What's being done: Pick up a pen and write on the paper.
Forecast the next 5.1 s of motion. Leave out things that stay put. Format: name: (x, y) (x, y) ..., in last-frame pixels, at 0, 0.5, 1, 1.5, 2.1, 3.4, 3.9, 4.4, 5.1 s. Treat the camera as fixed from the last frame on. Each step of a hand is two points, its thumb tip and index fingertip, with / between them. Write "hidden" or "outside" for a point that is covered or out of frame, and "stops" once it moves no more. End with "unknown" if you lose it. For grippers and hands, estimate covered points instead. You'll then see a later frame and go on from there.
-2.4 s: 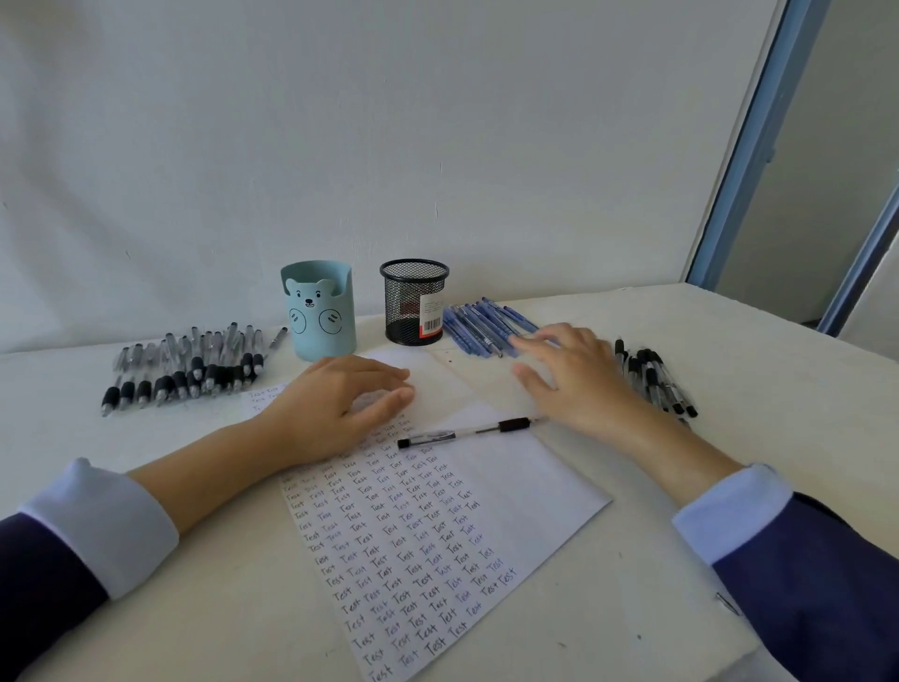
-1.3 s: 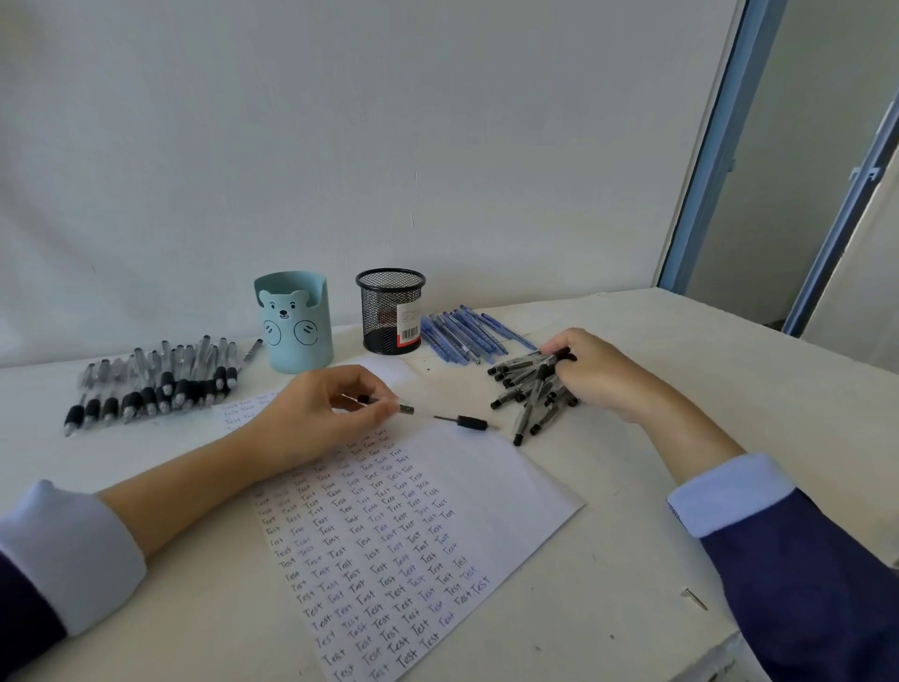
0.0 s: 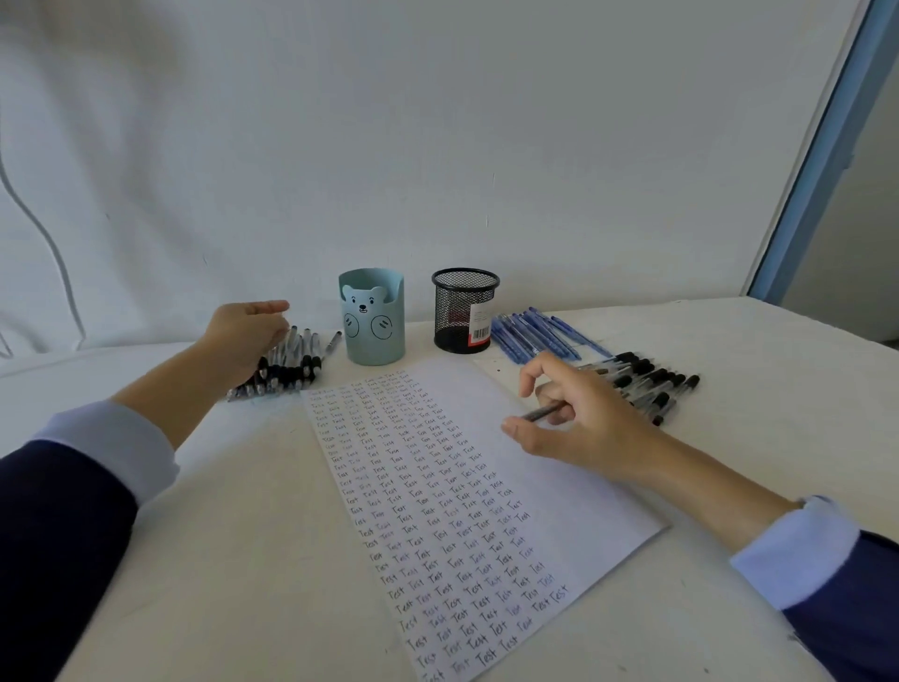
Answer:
clear pen with black grip: (559, 406) (600, 360) (570, 424) (563, 435) (564, 433) (561, 402) (499, 461) (510, 470) (307, 294)
clear pen with black grip: hidden hidden hidden hidden hidden hidden hidden (599, 400) (564, 395)
left hand: (281, 329)/(287, 313) (298, 333)/(318, 336) (465, 422)/(473, 390) (465, 422)/(472, 389) (464, 421)/(470, 389) (455, 398)/(456, 375) (427, 391)/(433, 367) (501, 478)/(508, 437) (301, 281)/(303, 287)
right hand: (500, 431)/(523, 400) (571, 325)/(520, 349) (493, 461)/(549, 475) (500, 481)/(540, 490) (508, 489)/(549, 489) (538, 364)/(507, 375) (486, 461)/(459, 441) (591, 401)/(556, 386) (521, 408)/(532, 382)

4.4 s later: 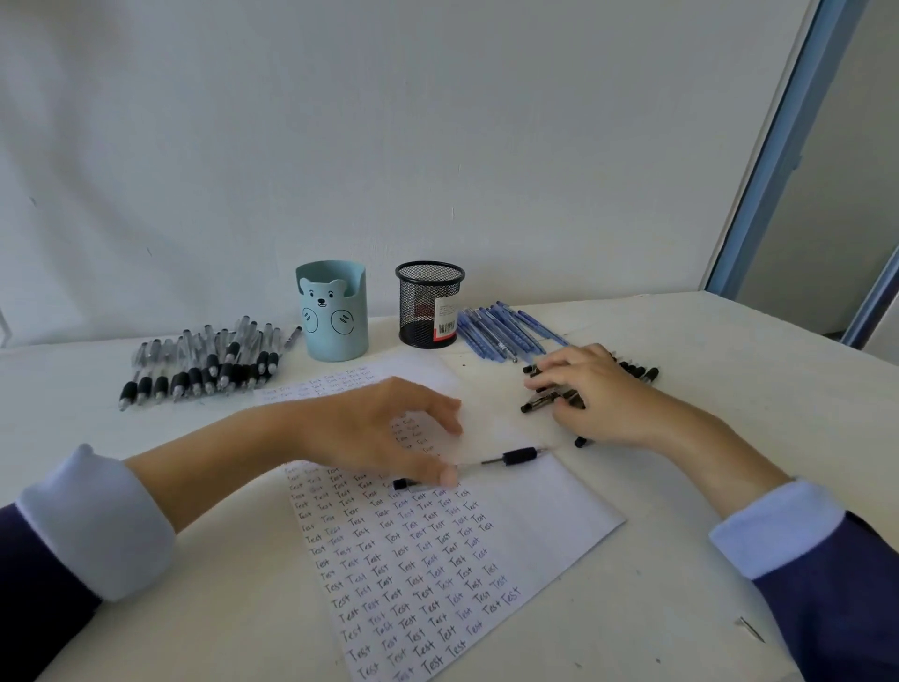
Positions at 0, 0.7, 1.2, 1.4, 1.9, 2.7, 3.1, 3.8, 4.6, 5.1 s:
clear pen with black grip: (471, 467) (260, 287) (236, 337) (238, 342) hidden hidden hidden hidden hidden hidden
clear pen with black grip: (562, 394) (525, 390) (543, 380) (533, 379) (550, 391) (534, 440) (534, 439) (534, 439) (551, 404) (506, 391)
left hand: (461, 476)/(470, 433) (253, 274)/(257, 279) (232, 319)/(227, 326) (239, 324)/(239, 335) (296, 280)/(316, 274) (435, 426)/(441, 388) (434, 426)/(441, 390) (435, 427)/(442, 390) (434, 425)/(441, 391) (412, 400)/(428, 382)
right hand: (554, 395)/(521, 380) (481, 404)/(493, 378) (500, 347)/(461, 359) (504, 353)/(464, 358) (464, 417)/(515, 433) (466, 483)/(513, 489) (469, 485)/(515, 491) (476, 491)/(514, 493) (471, 417)/(497, 455) (487, 391)/(462, 362)

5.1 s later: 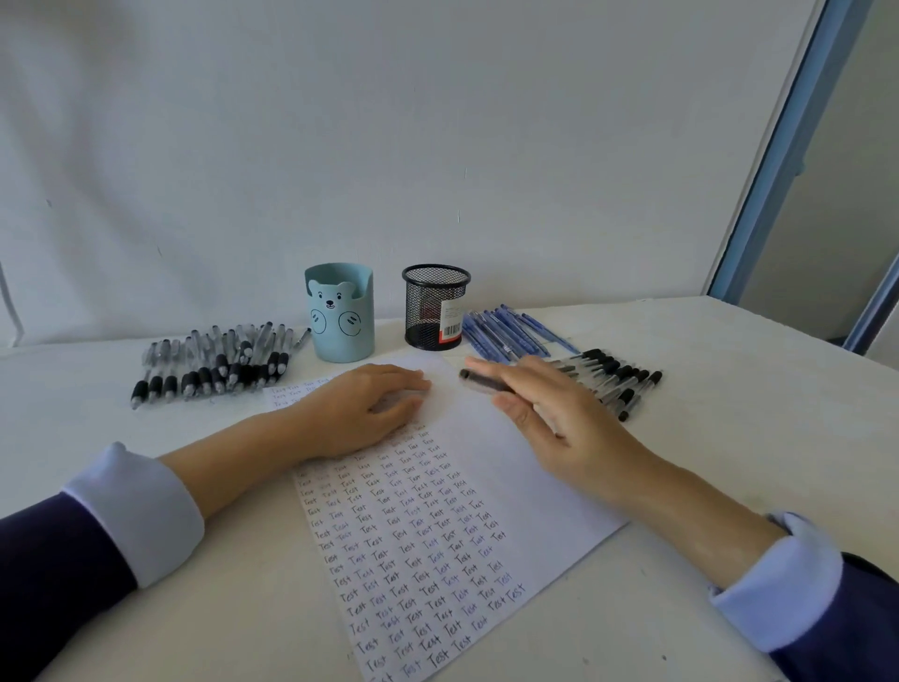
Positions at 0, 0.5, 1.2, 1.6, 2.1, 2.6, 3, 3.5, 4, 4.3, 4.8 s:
clear pen with black grip: (513, 392) (482, 455) (478, 433) (346, 287) (289, 315) (275, 344) (267, 346) (277, 345) (298, 347) (296, 343) (307, 352)
clear pen with black grip: hidden hidden (552, 365) (554, 364) (537, 353) (533, 362) (527, 375) (525, 380) (524, 382) (529, 382) (543, 354)
left hand: (419, 401)/(434, 383) (404, 391)/(408, 367) (458, 437)/(460, 423) (335, 269)/(346, 276) (296, 303)/(294, 299) (268, 324)/(256, 327) (258, 323)/(235, 334) (283, 333)/(246, 342) (304, 348)/(295, 354) (304, 345)/(291, 338) (286, 260)/(280, 248)
right hand: (494, 392)/(470, 363) (467, 457)/(434, 432) (554, 360)/(545, 359) (547, 363)/(531, 356) (526, 342)/(515, 344) (494, 378)/(498, 347) (477, 388)/(480, 376) (484, 388)/(483, 370) (475, 397)/(471, 360) (478, 393)/(474, 362) (549, 300)/(489, 334)

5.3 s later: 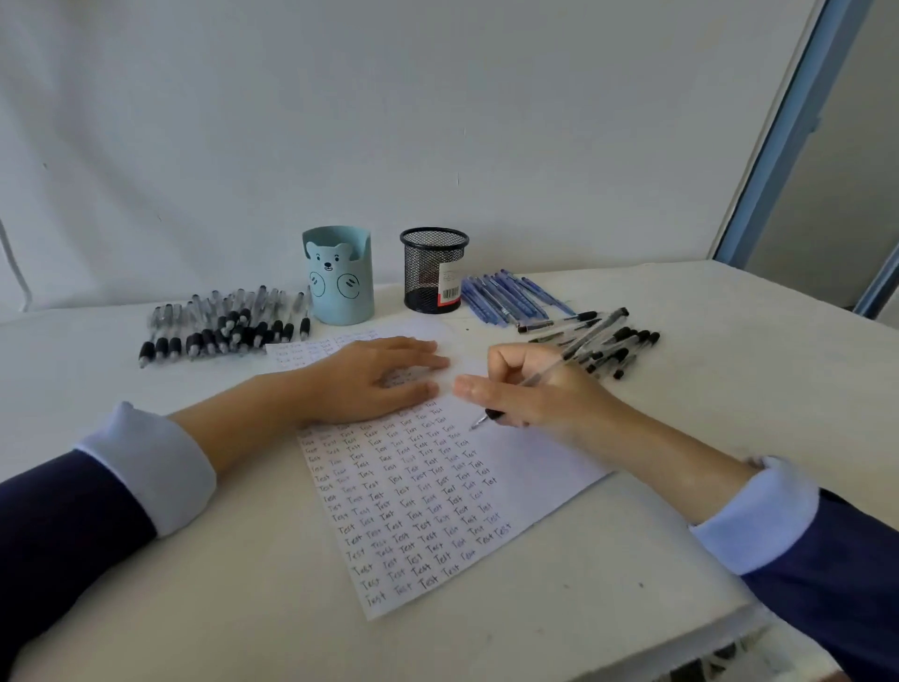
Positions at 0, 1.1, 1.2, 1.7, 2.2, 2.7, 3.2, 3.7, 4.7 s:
clear pen with black grip: (549, 368) (543, 403) (544, 403) (545, 403) (556, 389) (496, 297) (460, 398) (455, 385) (279, 292)
clear pen with black grip: (558, 322) (558, 322) (558, 322) (558, 322) (558, 322) (558, 322) (558, 322) (552, 324) (495, 323)
left hand: (436, 387)/(454, 360) (434, 388)/(451, 362) (436, 389)/(452, 362) (435, 388)/(451, 361) (435, 388)/(452, 361) (412, 351)/(415, 332) (398, 354)/(406, 331) (449, 396)/(456, 376) (304, 272)/(282, 280)
right hand: (459, 385)/(505, 404) (480, 443)/(532, 446) (483, 440)/(531, 443) (485, 441)/(533, 445) (486, 410)/(528, 436) (482, 294)/(460, 285) (450, 397)/(430, 385) (549, 317)/(540, 320) (454, 341)/(463, 314)

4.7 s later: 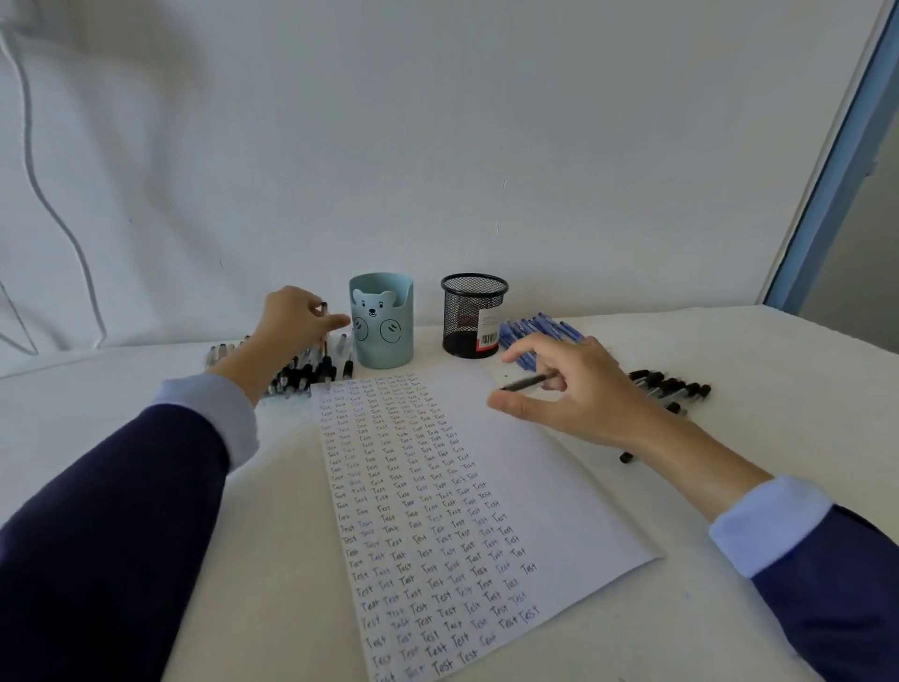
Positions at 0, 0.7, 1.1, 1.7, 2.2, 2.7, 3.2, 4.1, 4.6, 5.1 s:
clear pen with black grip: (539, 378) (553, 381) (605, 439) (582, 474) (581, 469) (584, 470) (588, 462) (504, 415) (507, 429) (456, 363)
clear pen with black grip: hidden hidden (603, 388) (603, 388) (603, 388) (603, 388) (603, 388) (603, 388) (602, 385) (579, 358)
left hand: (349, 316)/(328, 323) (441, 355)/(444, 353) (458, 424)/(472, 392) (455, 423)/(470, 393) (455, 421)/(470, 394) (455, 421)/(470, 394) (454, 421)/(470, 394) (431, 400)/(442, 382) (465, 393)/(467, 398) (437, 350)/(441, 347)
right hand: (496, 394)/(505, 364) (516, 360)/(479, 371) (490, 477)/(537, 487) (503, 517)/(556, 537) (506, 519)/(557, 540) (510, 517)/(558, 535) (509, 507)/(563, 530) (488, 420)/(461, 402) (594, 372)/(572, 356) (560, 351)/(549, 341)

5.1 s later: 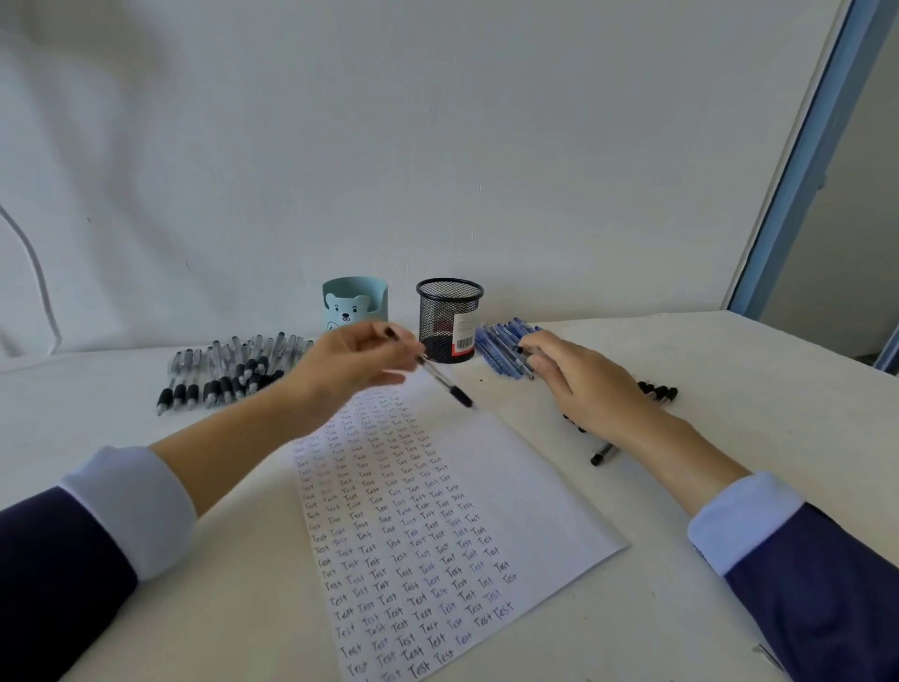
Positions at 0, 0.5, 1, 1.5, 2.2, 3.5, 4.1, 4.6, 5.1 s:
clear pen with black grip: (430, 368) (284, 342) (284, 352) stops
clear pen with black grip: (551, 363) (505, 411) (483, 426) (522, 392) (566, 488) (562, 486) (564, 481) (502, 343) (474, 425)
left hand: (410, 355)/(415, 352) (287, 315)/(283, 317) (301, 343)/(303, 349) (404, 368)/(421, 374) (435, 429)/(446, 400) (434, 427)/(446, 400) (436, 428)/(447, 400) (406, 412)/(424, 391) (407, 413)/(430, 391)
right hand: (533, 355)/(522, 346) (465, 432)/(473, 413) (437, 460)/(447, 417) (494, 360)/(455, 351) (485, 523)/(553, 531) (501, 539)/(552, 539) (499, 520)/(554, 530) (493, 345)/(483, 347) (469, 430)/(452, 426)

